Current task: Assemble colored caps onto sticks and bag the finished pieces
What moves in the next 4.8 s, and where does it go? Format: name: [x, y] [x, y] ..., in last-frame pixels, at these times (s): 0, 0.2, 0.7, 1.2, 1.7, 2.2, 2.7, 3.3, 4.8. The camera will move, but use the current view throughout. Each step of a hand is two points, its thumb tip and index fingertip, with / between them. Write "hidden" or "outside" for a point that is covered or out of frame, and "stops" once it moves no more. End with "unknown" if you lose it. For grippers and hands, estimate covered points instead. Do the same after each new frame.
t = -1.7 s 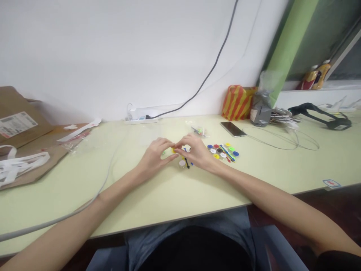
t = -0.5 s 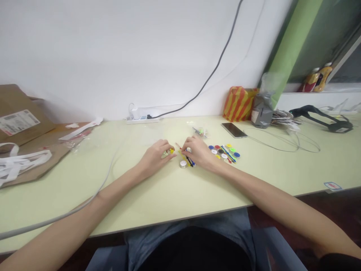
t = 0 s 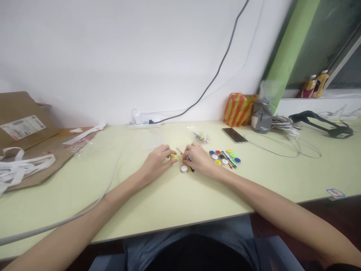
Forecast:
yellow stick: [184, 159] [182, 154] [176, 149] [173, 152] [171, 152] [171, 150] [171, 158] [172, 162] [166, 156]
left hand: [177, 159]/[177, 157] [176, 157]/[174, 153] [181, 156]/[181, 155] [182, 157]/[182, 157] [182, 156]/[183, 158] [179, 154]/[182, 158] [184, 161]/[184, 163] [185, 164]/[185, 166] [168, 157]/[170, 153]
right hand: [183, 160]/[183, 163] [183, 153]/[183, 155] [180, 152]/[179, 152] [180, 154]/[179, 155] [180, 154]/[181, 155] [178, 162]/[178, 156] [179, 158]/[181, 163] [182, 162]/[183, 167] [188, 155]/[184, 157]

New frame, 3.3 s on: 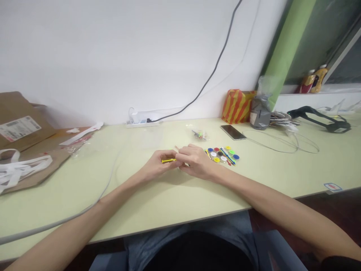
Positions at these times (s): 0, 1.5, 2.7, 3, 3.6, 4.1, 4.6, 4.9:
yellow stick: [170, 160] [164, 155] hidden hidden hidden hidden hidden hidden
white cap: [180, 167] [180, 167] [174, 161] [173, 161] [174, 159] [176, 159] [175, 157] [174, 156]
white stick: hidden hidden hidden hidden hidden [180, 146] [172, 153] [173, 155]
left hand: [184, 163]/[183, 164] [166, 156]/[168, 152] [175, 162]/[176, 162] [174, 162]/[176, 163] [177, 162]/[176, 160] [180, 161]/[179, 161] [183, 159]/[181, 158] [182, 157]/[181, 158]
right hand: [181, 160]/[181, 165] [186, 153]/[182, 156] [190, 155]/[192, 160] [192, 157]/[192, 161] [189, 151]/[190, 155] [186, 144]/[186, 149] [181, 151]/[181, 156] [180, 153]/[178, 156]

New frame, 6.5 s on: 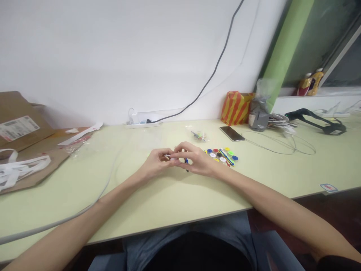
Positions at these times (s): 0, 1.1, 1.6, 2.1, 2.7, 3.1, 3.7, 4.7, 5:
white cap: hidden [175, 161] [174, 159] [172, 161] [170, 162] [167, 160] hidden hidden hidden
black cap: [193, 153] [193, 153] [193, 153] [193, 153] [193, 153] [193, 153] [193, 152] [174, 155] [174, 155]
left hand: [181, 161]/[177, 162] [182, 165]/[180, 166] [181, 163]/[182, 163] [181, 164]/[180, 168] [174, 165]/[168, 162] [168, 161]/[164, 161] [168, 155]/[169, 156] [172, 160]/[176, 158] [175, 160]/[174, 160]
right hand: [177, 164]/[169, 161] [176, 161]/[176, 163] [177, 164]/[168, 160] [176, 163]/[170, 167] [188, 151]/[181, 147] [188, 151]/[183, 151] [193, 152]/[192, 152] [185, 162]/[185, 164] [184, 154]/[184, 156]

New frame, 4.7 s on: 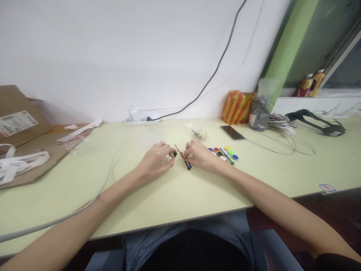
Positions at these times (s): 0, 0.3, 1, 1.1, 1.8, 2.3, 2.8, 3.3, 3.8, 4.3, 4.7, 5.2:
black cap: [175, 154] [174, 153] [176, 155] [176, 155] [176, 154] [177, 153] [177, 154] [178, 154] [176, 157] [173, 163] stops
black stick: [185, 160] [182, 156] [177, 152] [176, 152] [173, 150] [174, 150] [175, 152] [177, 153] [175, 158] stops
blue cap: hidden hidden hidden hidden hidden hidden hidden hidden hidden hidden [196, 157] [180, 152]
left hand: [172, 158]/[176, 156] [175, 158]/[174, 158] [178, 161]/[169, 166] [178, 161]/[170, 166] [178, 158]/[168, 166] [179, 157]/[174, 166] [179, 158]/[169, 168] [176, 157]/[170, 166] [177, 159]/[175, 160] [176, 166]/[170, 166] [175, 166]/[173, 165] [178, 160]/[180, 152]
right hand: [185, 160]/[185, 162] [184, 152]/[184, 155] [182, 151]/[180, 153] [182, 152]/[178, 152] [182, 154]/[179, 154] [180, 159]/[180, 155] [181, 158]/[179, 154] [180, 156]/[179, 156] [181, 157]/[176, 158] [188, 152]/[189, 155] [197, 156]/[196, 157] [182, 153]/[182, 154]

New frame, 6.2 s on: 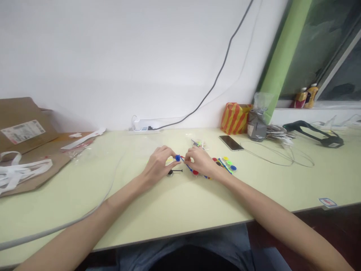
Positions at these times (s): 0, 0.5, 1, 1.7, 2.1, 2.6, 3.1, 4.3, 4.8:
blue cap: [178, 158] [177, 159] [179, 160] [176, 161] [176, 159] hidden hidden [173, 172] [173, 172]
blue stick: [187, 164] [176, 155] [173, 158] [175, 160] [172, 158] [169, 155] [168, 160] [172, 170] [172, 170]
left hand: [180, 161]/[176, 160] [181, 163]/[181, 162] [182, 164]/[182, 163] [182, 163]/[181, 162] [184, 162]/[182, 165] [182, 162]/[181, 168] [185, 167]/[184, 166] [178, 175]/[180, 174] [179, 171]/[185, 168]
right hand: [185, 161]/[187, 165] [179, 157]/[181, 156] [180, 158]/[181, 160] [180, 159]/[179, 158] [182, 157]/[180, 158] [184, 166]/[171, 162] [182, 166]/[169, 162] [186, 161]/[182, 162] [186, 160]/[185, 164]

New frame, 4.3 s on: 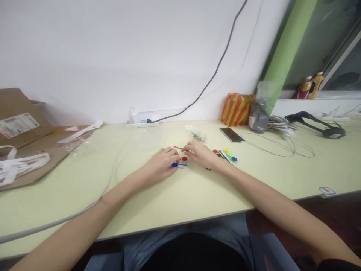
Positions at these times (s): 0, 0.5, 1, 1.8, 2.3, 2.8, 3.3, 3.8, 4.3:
red cap: [184, 158] [184, 158] [184, 162] [182, 165] [178, 159] [179, 156] [177, 155] [179, 151] [186, 164]
red stick: [179, 148] [183, 150] [183, 150] [181, 162] [179, 167] [178, 161] [177, 155] [179, 152] [187, 165]
left hand: [178, 167]/[179, 166] [179, 163]/[185, 160] [181, 166]/[188, 163] [182, 167]/[184, 165] [179, 162]/[179, 161] [176, 162]/[184, 161] [178, 159]/[180, 158] [175, 154]/[179, 150] [152, 148]/[152, 144]
right hand: [185, 153]/[181, 155] [185, 153]/[184, 157] [187, 154]/[185, 153] [182, 157]/[182, 159] [180, 161]/[182, 161] [181, 154]/[183, 157] [183, 151]/[181, 153] [187, 147]/[184, 152] [192, 158]/[182, 159]

